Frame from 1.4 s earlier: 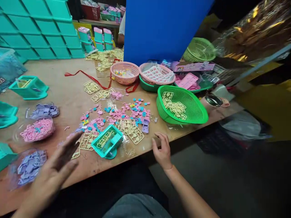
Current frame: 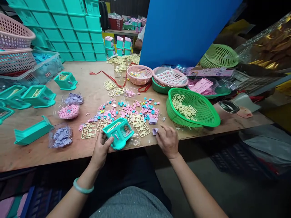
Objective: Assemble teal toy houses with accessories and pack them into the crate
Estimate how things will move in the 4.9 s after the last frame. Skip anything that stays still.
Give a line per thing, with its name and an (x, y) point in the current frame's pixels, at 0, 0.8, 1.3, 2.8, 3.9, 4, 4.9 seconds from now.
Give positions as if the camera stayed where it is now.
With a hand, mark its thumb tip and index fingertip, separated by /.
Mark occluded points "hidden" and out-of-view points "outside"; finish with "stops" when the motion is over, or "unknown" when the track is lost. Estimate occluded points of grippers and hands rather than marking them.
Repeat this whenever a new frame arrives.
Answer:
teal toy house: (118, 133) (113, 135) (104, 142) (109, 136) (110, 137) (110, 137) (114, 138)
purple toy door piece: hidden (122, 117) (117, 117) (125, 135) (107, 140) (107, 141) (114, 148)
small purple plastic panel: (155, 131) (153, 121) stops
left hand: (113, 135)/(110, 129) (109, 140)/(104, 131) (94, 146)/(93, 137) (99, 140)/(99, 135) (105, 142)/(101, 136) (105, 143)/(101, 136) (111, 152)/(102, 136)
right hand: (156, 133)/(154, 132) (133, 135)/(130, 134) (119, 119)/(116, 114) (133, 138)/(125, 130) (108, 145)/(110, 140) (108, 145)/(109, 140) (114, 152)/(117, 148)

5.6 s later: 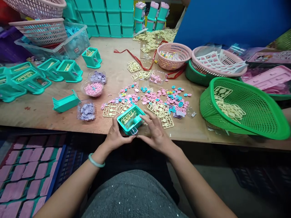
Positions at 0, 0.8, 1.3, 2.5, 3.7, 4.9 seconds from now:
right hand: (138, 134)/(138, 119) (139, 134)/(134, 125) (141, 138)/(135, 136) (138, 132)/(134, 121) (138, 131)/(132, 124) (135, 129)/(132, 126)

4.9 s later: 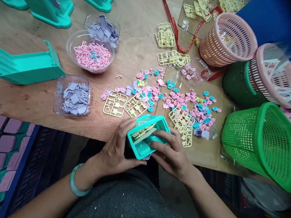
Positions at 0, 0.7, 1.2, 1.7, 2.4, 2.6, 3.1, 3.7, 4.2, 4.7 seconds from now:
teal toy house: (149, 137) (139, 126) (138, 133) (141, 135) (139, 134) (136, 134) (142, 136) (144, 140) (148, 143) (147, 141)
purple toy door piece: (147, 157) (133, 129) (133, 141) (135, 138) (133, 135) (130, 135) (140, 141) (150, 150) (154, 155) (154, 154)
tiny pink knob: hidden hidden hidden hidden (158, 125) (162, 123) (169, 127) (163, 165) (165, 169) (162, 165)
left hand: (146, 161)/(138, 124) (124, 124)/(126, 110) (134, 140)/(124, 112) (133, 136)/(127, 112) (127, 131)/(126, 116) (123, 131)/(123, 115) (134, 137)/(127, 117) (148, 148)/(136, 124) (154, 155)/(139, 128) (156, 155)/(140, 127)
right hand: (151, 150)/(149, 145) (146, 133)/(158, 102) (138, 146)/(157, 110) (200, 104)/(193, 102) (161, 125)/(155, 126) (164, 124)/(160, 123) (168, 128)/(166, 133) (168, 166)/(164, 171) (171, 171)/(164, 176) (168, 167)/(160, 168)

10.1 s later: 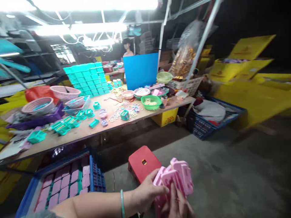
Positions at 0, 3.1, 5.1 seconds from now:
bunch of pink plastic lids: (174, 180) (114, 115) (114, 115)
red plastic stool: (144, 164) hidden (129, 153)
left hand: (170, 195)/(168, 175) (102, 153)/(103, 153) (122, 127)/(121, 126)

